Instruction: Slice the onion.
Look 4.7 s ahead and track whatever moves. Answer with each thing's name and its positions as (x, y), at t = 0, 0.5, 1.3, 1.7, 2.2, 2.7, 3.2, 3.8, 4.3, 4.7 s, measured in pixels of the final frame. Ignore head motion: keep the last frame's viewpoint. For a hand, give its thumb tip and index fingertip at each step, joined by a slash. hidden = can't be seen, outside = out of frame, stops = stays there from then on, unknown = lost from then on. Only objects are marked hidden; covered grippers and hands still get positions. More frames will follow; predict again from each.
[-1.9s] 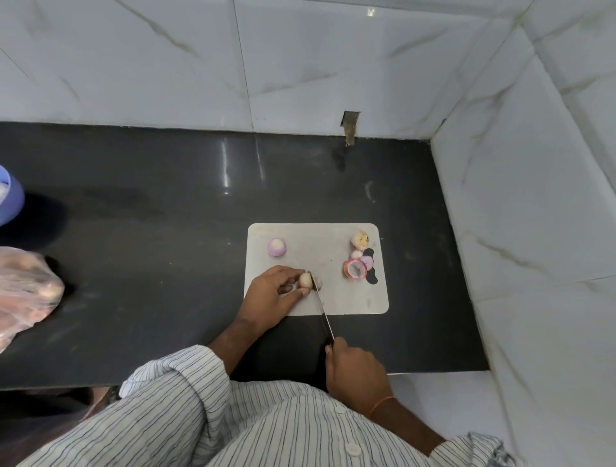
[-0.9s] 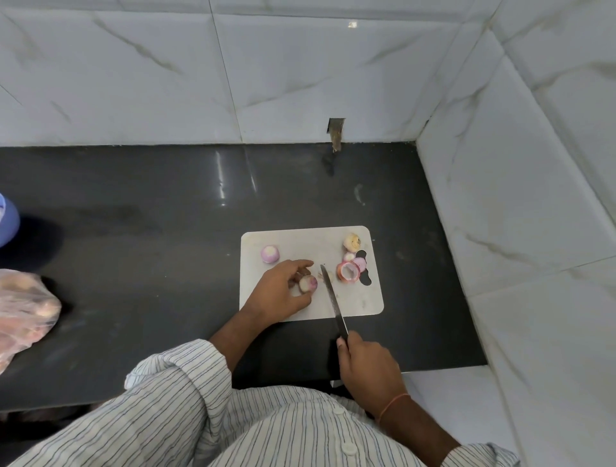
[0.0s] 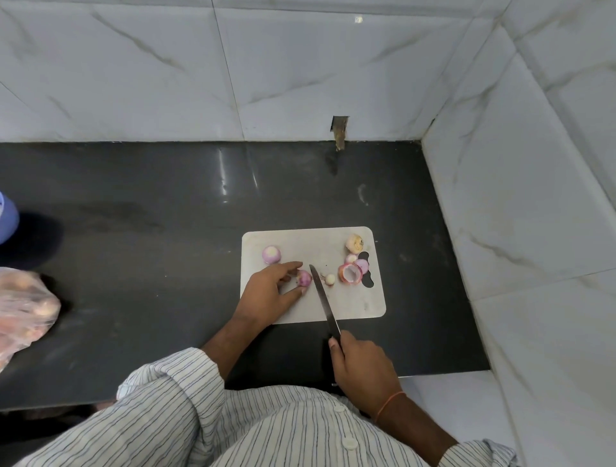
black-handled kitchen knife: (331, 318) (326, 312) (317, 307) (311, 307) (324, 320) (331, 315) (327, 321) (320, 322) (313, 310) (314, 311)
small pinkish-white onion: (303, 278) (304, 277) (298, 279) (294, 280) (294, 279) (295, 283) stops
left hand: (303, 286)/(300, 265) (305, 282)/(302, 267) (297, 287)/(296, 271) (293, 289)/(292, 275) (291, 287)/(290, 275) (292, 291)/(299, 273) (296, 295)/(293, 281) (291, 294)/(292, 281) (290, 297)/(291, 281) (297, 289)/(293, 280)
right hand: (332, 336)/(336, 344) (326, 329)/(329, 338) (316, 321)/(322, 332) (312, 325)/(318, 334) (331, 342)/(335, 350) (334, 339)/(339, 347) (328, 340)/(333, 350) (318, 339)/(324, 354) (311, 321)/(319, 341) (311, 330)/(317, 346)

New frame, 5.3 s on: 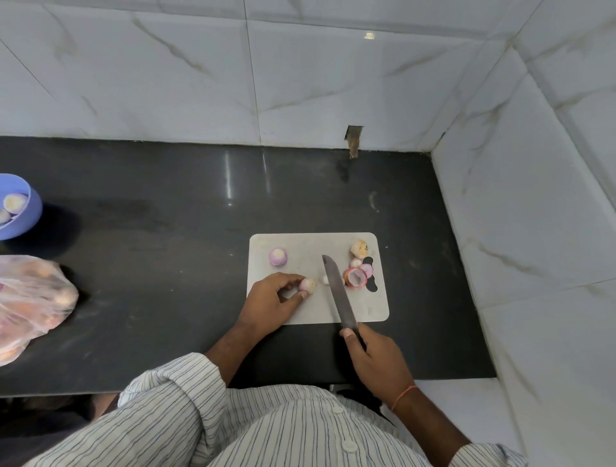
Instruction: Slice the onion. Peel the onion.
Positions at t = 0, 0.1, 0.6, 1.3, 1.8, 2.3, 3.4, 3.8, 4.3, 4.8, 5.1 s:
black-handled kitchen knife: (346, 314) (354, 318) (361, 304) hidden hidden (359, 311) stops
small pinkish-white onion: (308, 286) (308, 285) (323, 282) (342, 286) (345, 283) (347, 278) (343, 272) (343, 274) (345, 273) (347, 290) (354, 281)
pale pink onion peel: hidden hidden hidden hidden hidden hidden hidden (333, 267) (333, 267) (339, 281) (327, 280)
left hand: (306, 292)/(306, 281) (305, 293)/(306, 280) (318, 288)/(319, 277) (338, 293)/(336, 277) (349, 293)/(337, 276) (343, 280)/(340, 276) (339, 281)/(330, 268) (332, 280)/(333, 262) (336, 278)/(332, 264) (335, 294)/(343, 275) (324, 292)/(329, 275)
right hand: (346, 329)/(348, 344) (355, 330)/(359, 348) (365, 322)/(374, 298) (347, 289)/(339, 286) (353, 282)/(342, 279) (354, 280)/(345, 271) (349, 275)/(340, 269) (343, 281)/(338, 268) (345, 279)/(341, 269) (339, 298)/(339, 292) (352, 285)/(347, 273)

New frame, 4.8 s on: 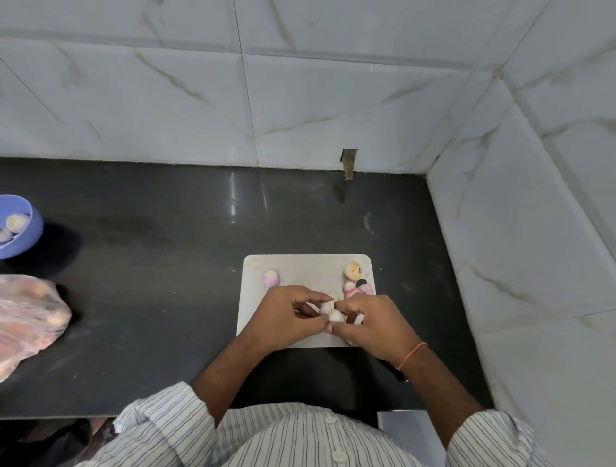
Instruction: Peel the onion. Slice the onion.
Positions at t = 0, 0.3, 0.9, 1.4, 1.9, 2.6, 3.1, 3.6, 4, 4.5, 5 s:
black-handled kitchen knife: (352, 335) (352, 335) (352, 335) (352, 335) (352, 335) (352, 335) (365, 326) (319, 282) stops
small pinkish-white onion: (336, 315) (342, 307) (369, 313) (381, 320) (388, 324) (387, 326) (383, 326) (314, 303) (285, 288) stops
pale pink onion peel: (326, 307) (315, 306) (318, 288) (350, 298) stops
left hand: (324, 319)/(332, 300) (314, 316)/(318, 300) (317, 294)/(320, 278) (346, 293)/(347, 280) (311, 317)/(312, 299) (324, 311)/(317, 318) (343, 305)/(344, 308) (279, 303)/(274, 291) (271, 295)/(265, 262) (268, 295)/(271, 263) (293, 280)/(295, 256)
right hand: (328, 323)/(328, 317) (339, 312)/(336, 298) (366, 314)/(365, 302) (377, 323)/(376, 310) (382, 328)/(383, 314) (382, 329)/(382, 316) (377, 332)/(380, 315) (309, 309)/(315, 299) (282, 294)/(289, 296) (281, 294)/(289, 280) (348, 272)/(363, 252)

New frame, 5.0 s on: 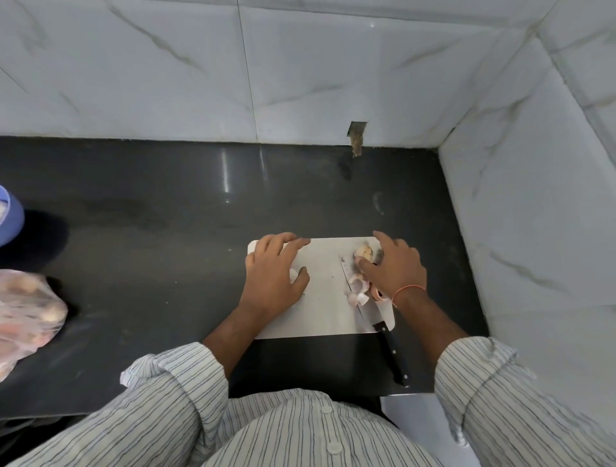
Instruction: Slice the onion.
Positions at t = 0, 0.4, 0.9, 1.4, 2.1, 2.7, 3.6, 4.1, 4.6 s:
black-handled kitchen knife: (374, 317) (374, 317) (369, 312) (379, 320) (385, 316) (358, 329) (358, 331) (372, 332) (355, 336)
yellowish onion: (365, 253) (347, 264) (327, 294) (328, 293) (328, 295) (323, 296) (327, 298) stops
pale pink onion peel: (358, 285) (358, 285) (358, 285) (370, 278) (376, 275) stops
left hand: (304, 268)/(304, 242) (325, 275)/(334, 240) (329, 304)/(326, 287) (331, 303)/(327, 289) (332, 299)/(328, 285) (320, 305)/(320, 292) (327, 307)/(325, 284) (327, 304)/(328, 282) (330, 306)/(326, 287)
right hand: (360, 258)/(374, 235) (346, 275)/(349, 252) (371, 316)/(386, 318) (386, 347)/(397, 359) (398, 339)/(387, 352) (366, 346)/(359, 365) (364, 354)/(355, 367) (376, 361)/(371, 361) (361, 362)/(356, 365)

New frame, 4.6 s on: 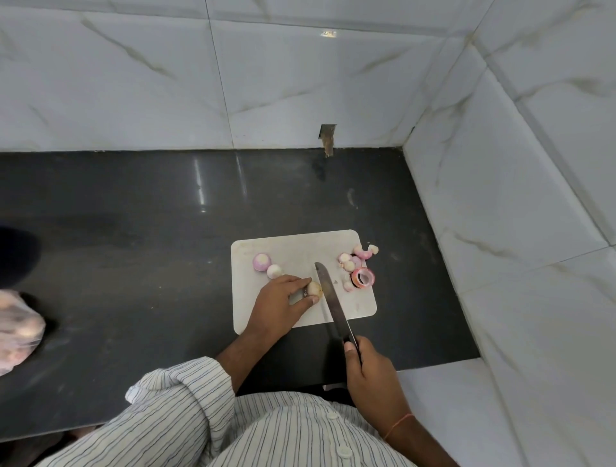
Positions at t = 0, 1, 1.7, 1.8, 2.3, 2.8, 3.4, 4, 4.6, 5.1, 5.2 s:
black-handled kitchen knife: (341, 322) (340, 318) (338, 310) (335, 305) (337, 310) (343, 315) (345, 328) (355, 315) (359, 319) (348, 319) (349, 319)
left hand: (315, 296)/(309, 278) (316, 295)/(310, 277) (317, 299)/(311, 279) (317, 298)/(311, 279) (317, 296)/(310, 278) (316, 298)/(311, 278) (316, 300)/(310, 280) (322, 299)/(319, 283) (323, 298)/(323, 278) (321, 295)/(315, 278) (320, 295)/(314, 277)
right hand: (348, 343)/(343, 348) (347, 342)/(345, 337) (341, 330)/(344, 337) (339, 323)/(343, 331) (340, 331)/(343, 336) (350, 338)/(353, 346) (355, 361)/(359, 367) (365, 349)/(362, 346) (367, 344)/(366, 348) (358, 345)/(355, 343) (359, 346)/(356, 344)

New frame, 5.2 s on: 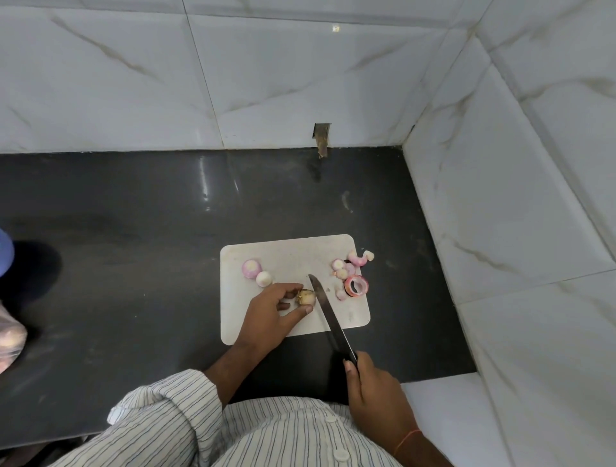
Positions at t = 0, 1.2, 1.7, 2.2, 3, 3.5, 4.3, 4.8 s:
black-handled kitchen knife: (337, 331) (336, 332) (334, 337) (325, 322) (330, 347) (347, 339) (347, 336) (336, 338)
yellowish onion end slice: hidden hidden hidden hidden (319, 306) (336, 298) stops
left hand: (308, 305)/(302, 286) (308, 306)/(305, 290) (308, 310)/(305, 292) (307, 311)/(305, 294) (306, 309)/(303, 293) (312, 310)/(310, 295) (315, 303)/(315, 285) (312, 307)/(310, 287)
right hand: (346, 363)/(345, 357) (345, 361)/(345, 359) (342, 366)/(342, 361) (326, 348)/(332, 355) (338, 380)/(343, 386) (353, 375)/(358, 383) (350, 365)/(352, 367) (341, 367)/(343, 370)

